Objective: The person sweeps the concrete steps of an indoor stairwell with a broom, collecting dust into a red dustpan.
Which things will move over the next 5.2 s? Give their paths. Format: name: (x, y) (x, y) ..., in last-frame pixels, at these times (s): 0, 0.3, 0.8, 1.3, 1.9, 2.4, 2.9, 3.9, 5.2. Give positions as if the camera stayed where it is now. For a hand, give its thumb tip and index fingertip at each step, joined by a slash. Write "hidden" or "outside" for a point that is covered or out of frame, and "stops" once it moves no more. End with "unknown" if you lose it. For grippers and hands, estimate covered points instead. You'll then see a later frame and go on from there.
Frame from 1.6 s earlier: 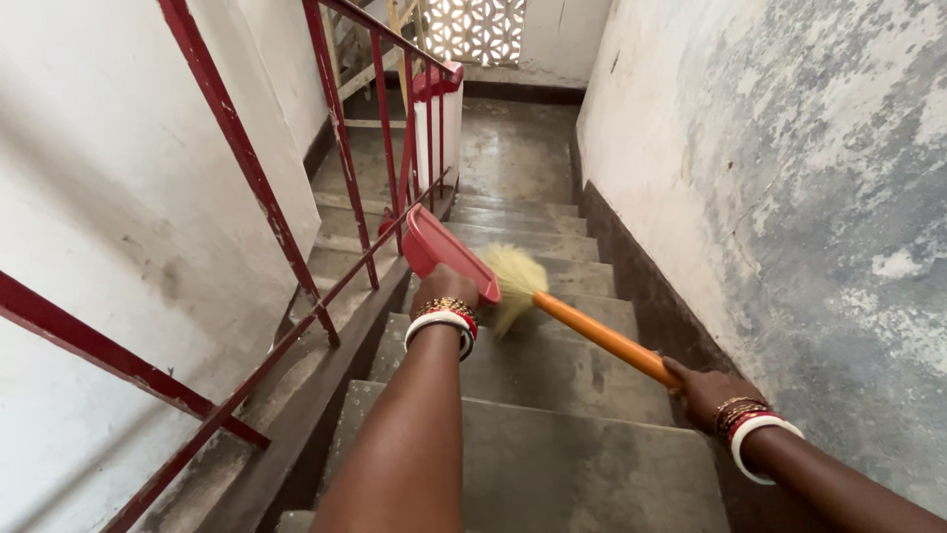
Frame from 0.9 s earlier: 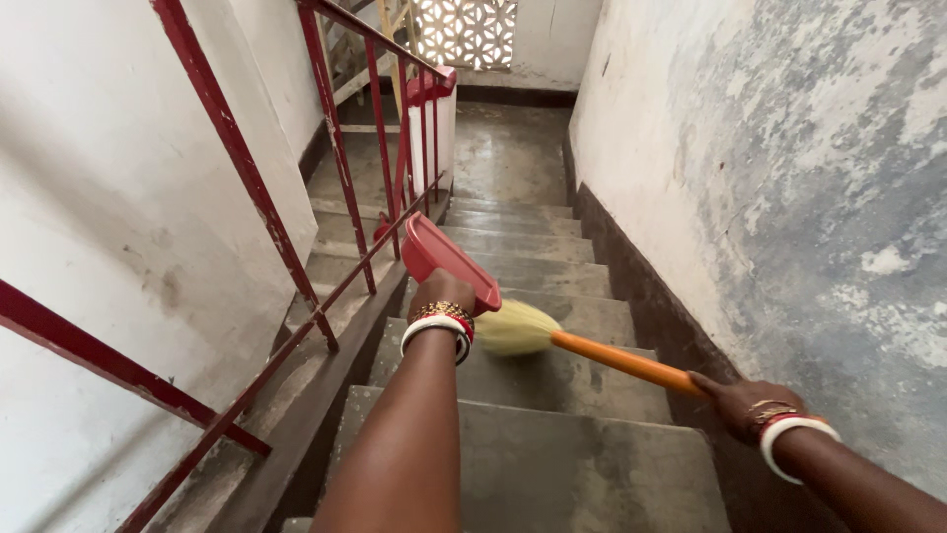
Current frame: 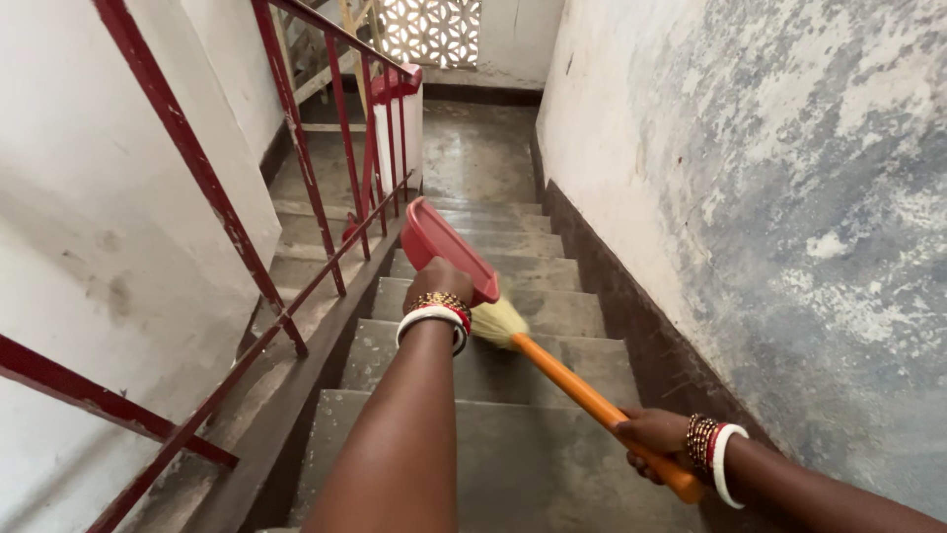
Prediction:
broom with orange handle: (556, 370) (577, 354) (662, 375) (563, 350) (559, 318) (540, 319) (616, 342) (595, 350) (576, 376)
left hand: (459, 274)/(450, 276) (456, 271)/(448, 274) (452, 270)/(443, 274) (471, 275)/(459, 277) (450, 277)/(439, 278) (448, 276)/(438, 276) stops
right hand: (613, 430)/(612, 427) (712, 414)/(678, 384) (716, 437)/(721, 438) (639, 413)/(630, 399) (651, 382)/(638, 353) (632, 360)/(605, 341) (675, 395)/(668, 379) (685, 409)/(668, 383) (605, 444)/(615, 436)

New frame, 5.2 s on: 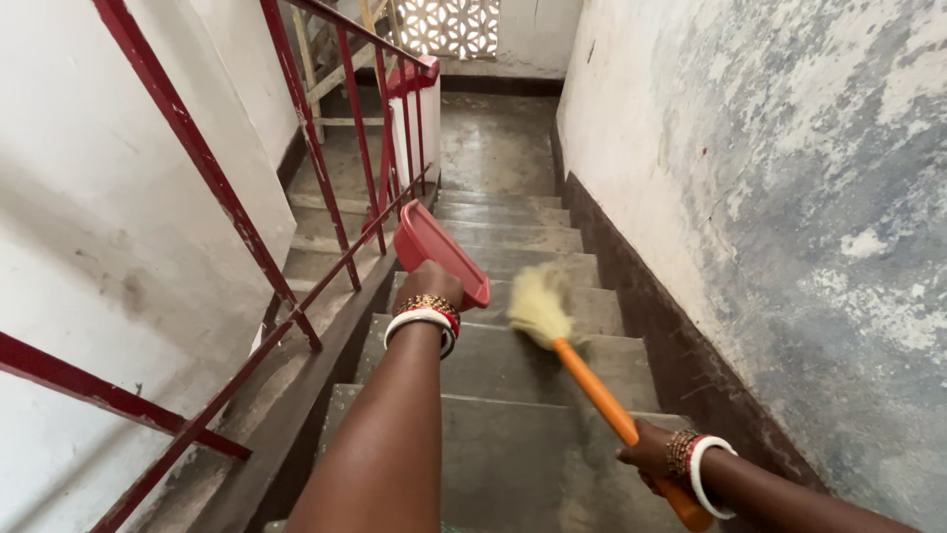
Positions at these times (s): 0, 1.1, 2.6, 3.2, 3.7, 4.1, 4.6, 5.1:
red dustpan: (440, 252) (491, 243) (436, 266) (422, 253) (429, 256) (436, 254) (441, 259) (432, 256)
broom with orange handle: (587, 382) (568, 339) (687, 370) (538, 380) (553, 369) (629, 361) (638, 366) (512, 354)
left hand: (447, 280)/(438, 280) (426, 249)/(461, 234) (459, 312)/(449, 294) (441, 285)/(427, 264) (451, 278)/(448, 285) (451, 288)/(442, 277) (460, 282)/(459, 296) (456, 293)/(445, 295)
right hand: (616, 454)/(628, 445) (636, 357)/(655, 342) (735, 413)/(739, 398) (697, 408)/(672, 381) (674, 412)/(662, 373) (741, 406)/(730, 376) (707, 413)/(714, 401) (618, 393)/(587, 361)

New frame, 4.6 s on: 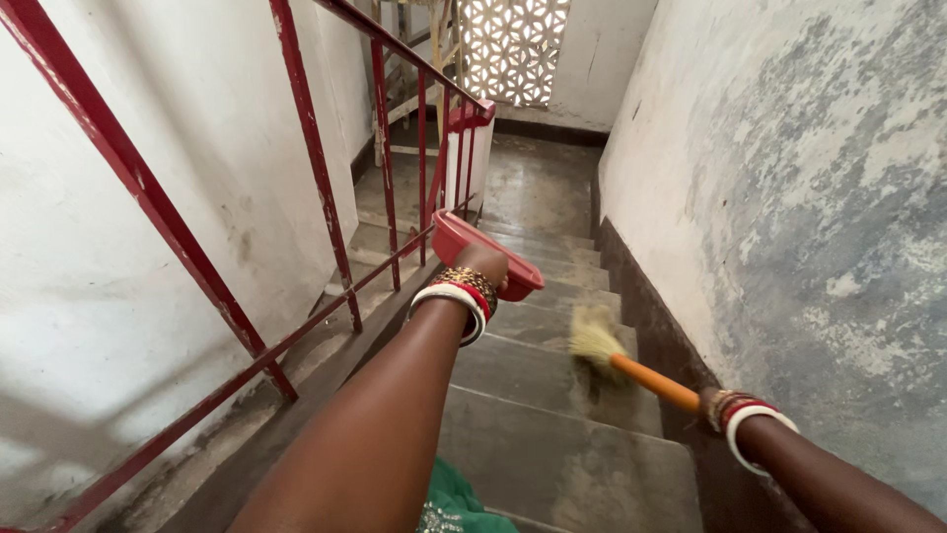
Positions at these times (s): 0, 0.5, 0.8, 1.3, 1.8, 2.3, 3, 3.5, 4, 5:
red dustpan: (487, 250) (479, 249) (472, 250) (496, 252) (505, 251) (509, 252) (502, 248) (501, 247) (486, 246) (487, 245)
broom with orange handle: (642, 375) (534, 339) (568, 333) (628, 357) (662, 397) (589, 363) (669, 380) (574, 371) (547, 337) (650, 361)
left hand: (500, 271)/(497, 282) (495, 280)/(485, 281) (487, 287)/(476, 281) (510, 263)/(515, 270) (517, 279)/(508, 285) (519, 277)/(515, 289) (510, 275)/(501, 283) (513, 259)/(521, 271) (498, 274)/(495, 282) (504, 279)/(495, 277)
right hand: (699, 421)/(707, 413) (619, 381)/(596, 354) (627, 352)/(619, 340) (703, 380)/(694, 364) (690, 445)/(691, 438) (670, 406)/(661, 392) (717, 449)/(718, 443) (613, 422)/(614, 414) (600, 380)/(593, 365) (714, 392)/(715, 384)

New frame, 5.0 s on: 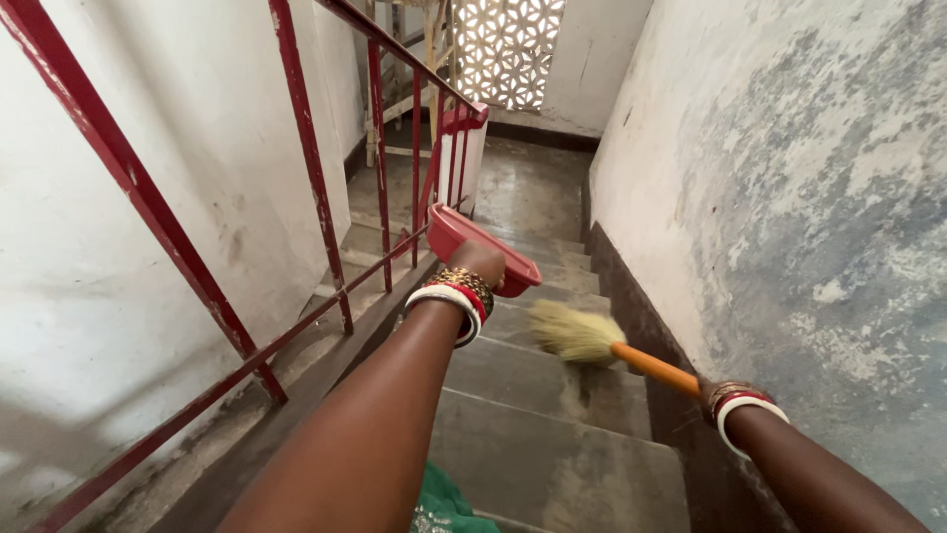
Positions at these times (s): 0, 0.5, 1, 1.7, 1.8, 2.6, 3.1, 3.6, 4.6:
red dustpan: (482, 246) (488, 245) (486, 246) (485, 246) (486, 246) (460, 246) (470, 245) (476, 248) (496, 248)
broom with orange handle: (642, 363) (591, 387) (584, 364) (596, 378) (577, 371) (553, 344) (625, 360) (562, 368) (630, 404)
left hand: (499, 280)/(489, 278) (503, 279)/(495, 279) (499, 278)/(488, 281) (499, 274)/(492, 281) (498, 275)/(492, 281) (476, 285)/(464, 279) (483, 284)/(473, 278) (489, 288)/(480, 282) (512, 282)/(502, 279)
right hand: (705, 394)/(706, 386) (599, 426)/(606, 431) (638, 393)/(660, 400) (640, 424)/(631, 413) (624, 420)/(617, 398) (635, 379)/(611, 360) (657, 408)/(671, 409) (602, 410)/(605, 409) (634, 441)/(642, 450)

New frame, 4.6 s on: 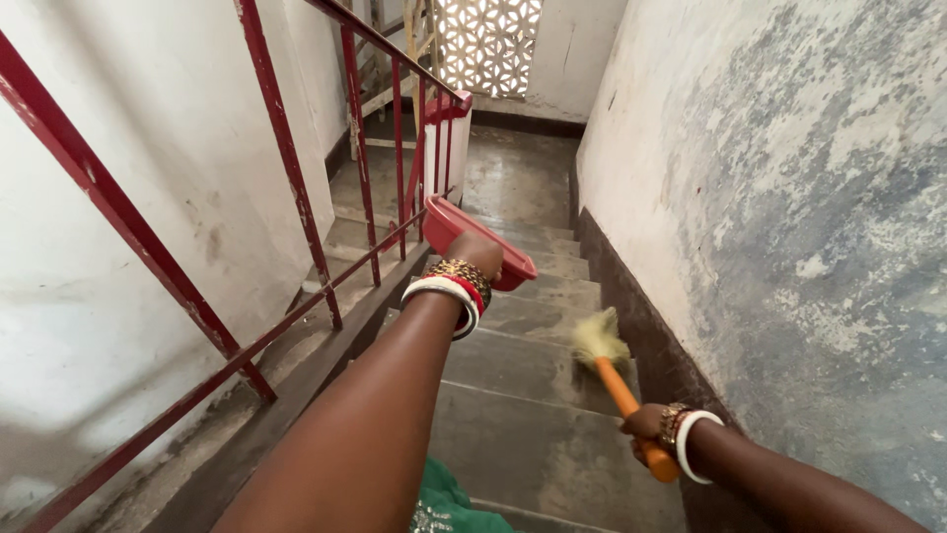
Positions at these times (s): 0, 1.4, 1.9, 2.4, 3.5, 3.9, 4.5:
red dustpan: (478, 238) (458, 246) (455, 245) (453, 245) (460, 246) (460, 243) (448, 245)
broom with orange handle: (617, 388) (567, 345) (580, 338) (630, 357) (643, 343) (630, 378) (535, 350)
left hand: (495, 273)/(485, 270) (471, 277)/(462, 271) (468, 276)/(460, 263) (466, 279)/(457, 267) (472, 254)/(477, 265) (473, 276)/(463, 263) (453, 272)/(444, 262)
right hand: (622, 424)/(631, 432) (666, 380)/(634, 356) (670, 383)/(652, 357) (679, 410)/(678, 400) (700, 379)/(704, 371) (656, 426)/(663, 419) (602, 388)/(587, 368)

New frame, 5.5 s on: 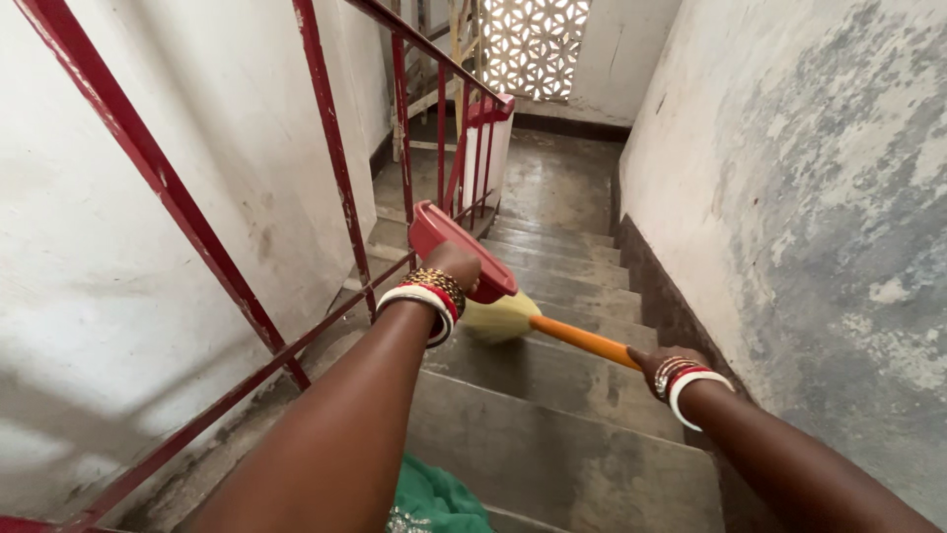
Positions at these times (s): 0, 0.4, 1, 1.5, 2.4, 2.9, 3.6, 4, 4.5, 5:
red dustpan: (462, 247) (483, 249) (494, 255) (499, 253) (499, 258) (508, 261) (505, 260) (496, 260) (491, 264) (479, 260)
broom with orange handle: (570, 335) (615, 344) (692, 401) (599, 378) (653, 371) (695, 410) (605, 369) (635, 355) (604, 346) (567, 334)
left hand: (473, 280)/(466, 269) (488, 279)/(482, 267) (500, 293)/(495, 281) (507, 283)/(493, 271) (503, 288)/(494, 279) (512, 291)/(504, 280) (509, 289)/(499, 280) (500, 292)/(489, 281) (495, 292)/(488, 281) (484, 292)/(475, 276)
right hand: (655, 372)/(633, 350) (702, 390)/(684, 367) (715, 451)/(729, 458) (638, 420)/(638, 421) (734, 403)/(748, 409) (719, 457)/(728, 464) (696, 432)/(677, 397) (700, 381)/(715, 387) (680, 383)/(662, 356) (637, 364)/(620, 343)

